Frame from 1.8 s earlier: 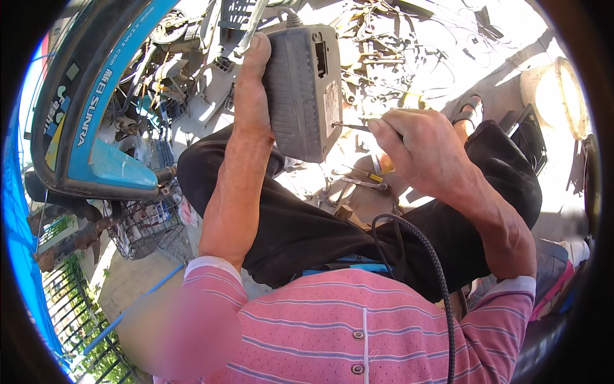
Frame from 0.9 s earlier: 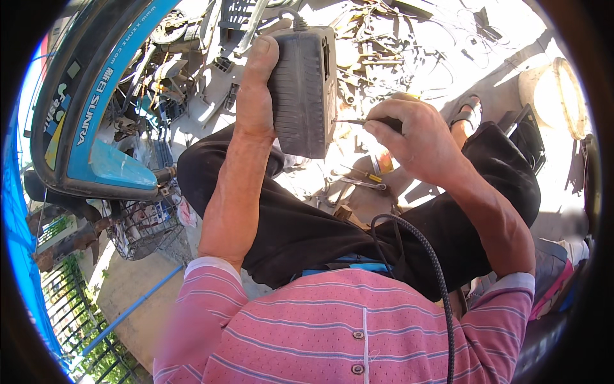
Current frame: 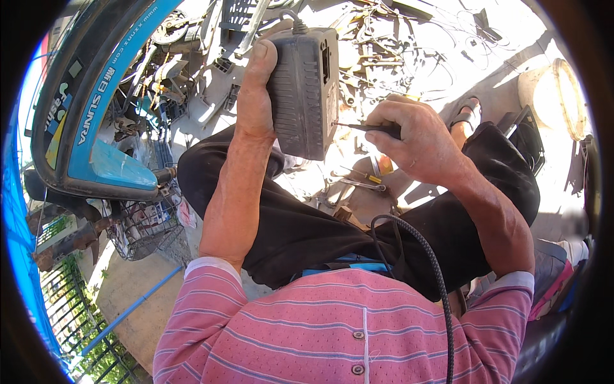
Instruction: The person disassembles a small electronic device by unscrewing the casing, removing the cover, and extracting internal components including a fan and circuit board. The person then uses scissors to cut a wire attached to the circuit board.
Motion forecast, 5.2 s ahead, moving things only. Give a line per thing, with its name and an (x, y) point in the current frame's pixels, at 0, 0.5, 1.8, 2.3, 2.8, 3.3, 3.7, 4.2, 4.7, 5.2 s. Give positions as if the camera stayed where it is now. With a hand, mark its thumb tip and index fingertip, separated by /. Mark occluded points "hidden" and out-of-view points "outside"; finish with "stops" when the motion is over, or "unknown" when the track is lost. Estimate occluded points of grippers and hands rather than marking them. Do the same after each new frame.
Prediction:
dark gray plastic battery charger: (303, 93) (301, 91) (303, 95) (303, 94) (305, 93) (310, 96) (298, 92) (292, 84) (314, 84) (300, 61)
black-handled screwdriver: (372, 128) (375, 131) (369, 128) (367, 125) (367, 122) (364, 126) (336, 120) (334, 107) (372, 108) (553, 187)
left hand: (266, 47)/(290, 31) (240, 43)/(289, 39) (261, 48)/(289, 34) (260, 48)/(288, 34) (266, 48)/(291, 33) (264, 44)/(300, 42) (248, 49)/(281, 36) (239, 43)/(279, 31) (257, 33)/(304, 30) (219, 14)/(279, 2)
right hand: (376, 136)/(376, 126) (378, 139)/(376, 130) (377, 136)/(377, 128) (373, 133)/(376, 124) (374, 128)/(376, 119) (352, 131)/(361, 130) (342, 135)/(351, 125) (338, 124)/(347, 117) (366, 130)/(371, 111) (548, 179)/(540, 178)

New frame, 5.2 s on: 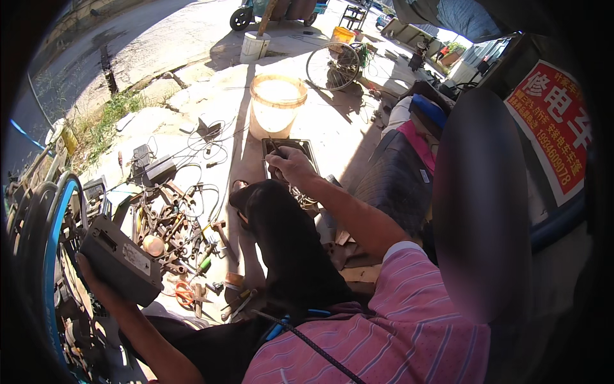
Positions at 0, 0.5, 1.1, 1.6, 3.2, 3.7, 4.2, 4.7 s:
dark gray plastic battery charger: (121, 261) (115, 263) (121, 277) (124, 282) (160, 286) stops
black-handled screwdriver: (277, 153) (309, 190) (221, 237) (232, 261) (157, 244) (158, 246) (162, 243) (166, 245)
left hand: (77, 255)/(94, 237) (73, 255)/(88, 234) (79, 270)/(93, 255) (80, 278)/(95, 254) (115, 280)/(136, 254) (113, 279)/(137, 256) (115, 277)/(139, 258) (122, 274)/(134, 263)
right hand: (268, 158)/(269, 164) (307, 179)/(306, 183) (210, 234)/(213, 237) (227, 267)/(232, 265) (165, 236)/(162, 239) (165, 240)/(161, 242) (166, 240)/(166, 241) (171, 244)/(168, 242)

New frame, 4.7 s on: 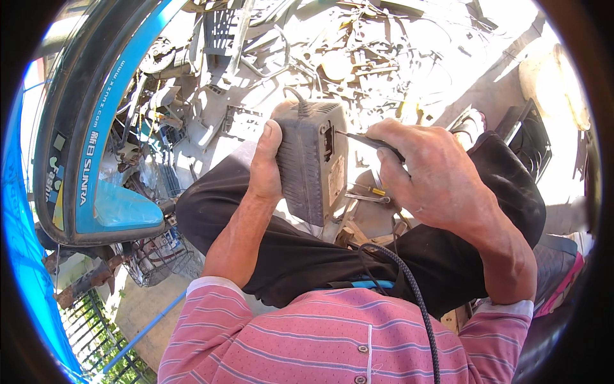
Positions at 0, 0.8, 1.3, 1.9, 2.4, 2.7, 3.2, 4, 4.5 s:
black-handled screwdriver: (376, 144) (370, 150) (363, 152) (362, 149) (366, 142) (362, 134) (366, 144) (368, 161) (373, 147)
left hand: (265, 117)/(298, 101) (281, 137)/(302, 93) (293, 136)/(307, 107) (302, 130)/(310, 99) (308, 118)/(322, 117) (290, 108)/(313, 104) (302, 117)/(323, 120) (295, 128)/(315, 100) (301, 115)/(314, 95)
right hand: (387, 155)/(383, 141) (376, 152)/(365, 170) (368, 159)/(377, 157) (361, 150)/(366, 169) (363, 147)/(379, 150) (363, 134)/(372, 156) (361, 151)/(381, 154) (371, 162)/(370, 179) (375, 151)/(368, 152)

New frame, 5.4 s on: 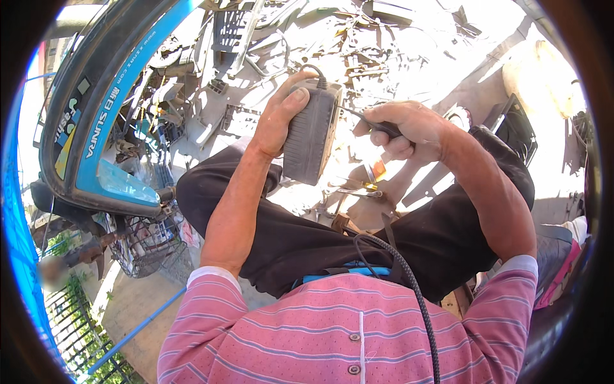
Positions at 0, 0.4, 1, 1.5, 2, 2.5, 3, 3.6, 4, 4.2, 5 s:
dark gray plastic battery charger: (311, 132) (314, 135) (319, 139) (316, 134) (315, 135) (321, 136) (321, 141) (318, 145) stops
black-handled screwdriver: (372, 122) (364, 115) (379, 132) (372, 125) (361, 116) (363, 126) (364, 127) (362, 130) (367, 133) (364, 133) (364, 128)
left hand: (302, 91)/(314, 80) (309, 88)/(324, 90) (329, 104)/(335, 81) (321, 102)/(325, 75) (312, 98)/(320, 85) (315, 106)/(325, 87) (320, 104)/(329, 92) (319, 106)/(329, 96) (312, 104)/(320, 78) (312, 109)/(325, 80) (312, 102)/(321, 77)
right hand: (368, 114)/(362, 134) (368, 123)/(372, 119) (374, 122)/(378, 142) (373, 122)/(367, 139) (362, 129)/(366, 123) (359, 124)/(360, 146) (364, 128)/(371, 132) (369, 141)/(368, 132) (366, 127)/(358, 136) (365, 128)/(352, 136) (373, 133)/(360, 134)

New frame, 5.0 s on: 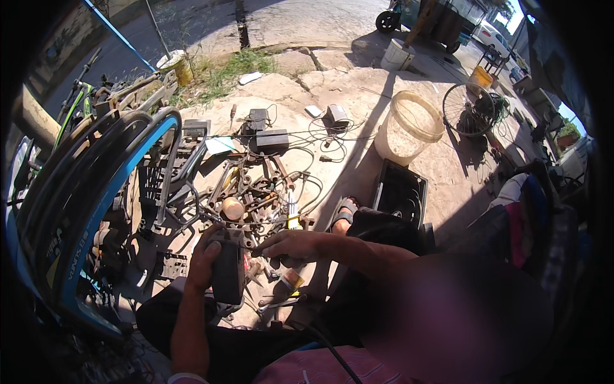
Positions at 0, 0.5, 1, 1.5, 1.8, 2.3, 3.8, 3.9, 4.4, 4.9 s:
left hand: (218, 244)/(221, 224) (219, 238)/(223, 224) (222, 245)/(227, 231) (226, 244)/(228, 228) (225, 242)/(231, 234) (229, 244)/(231, 232) (223, 240)/(227, 230) (222, 241)/(226, 228) (224, 242)/(231, 235) (230, 241)/(234, 233)
right hand: (266, 253)/(258, 257) (264, 250)/(257, 242) (263, 252)/(260, 260) (266, 252)/(267, 255) (268, 258)/(270, 255) (263, 248)/(273, 259) (268, 248)/(261, 255) (268, 247)/(260, 255) (264, 256)/(260, 246) (270, 256)/(266, 251)

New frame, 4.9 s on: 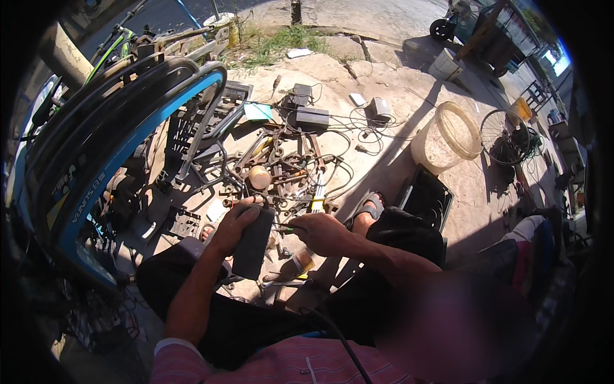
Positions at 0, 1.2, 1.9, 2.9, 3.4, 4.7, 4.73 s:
dark gray plastic battery charger: (252, 242) (255, 244) (255, 244) (253, 247) (252, 240) (229, 229) (230, 229)
black-handled screwdriver: (290, 227) (293, 229) (289, 228) (291, 231) (294, 220) (271, 204) (271, 204)
left hand: (255, 211)/(260, 203) (260, 217)/(258, 201) (260, 216)/(258, 203) (259, 217)/(260, 208) (250, 204)/(256, 197) (190, 190)/(221, 179) (191, 191)/(221, 180)
right hand: (294, 233)/(289, 228) (293, 230)/(298, 239) (288, 226)/(296, 237) (292, 236)/(289, 237) (301, 228)/(294, 220) (284, 207)/(285, 206) (284, 208)/(286, 207)

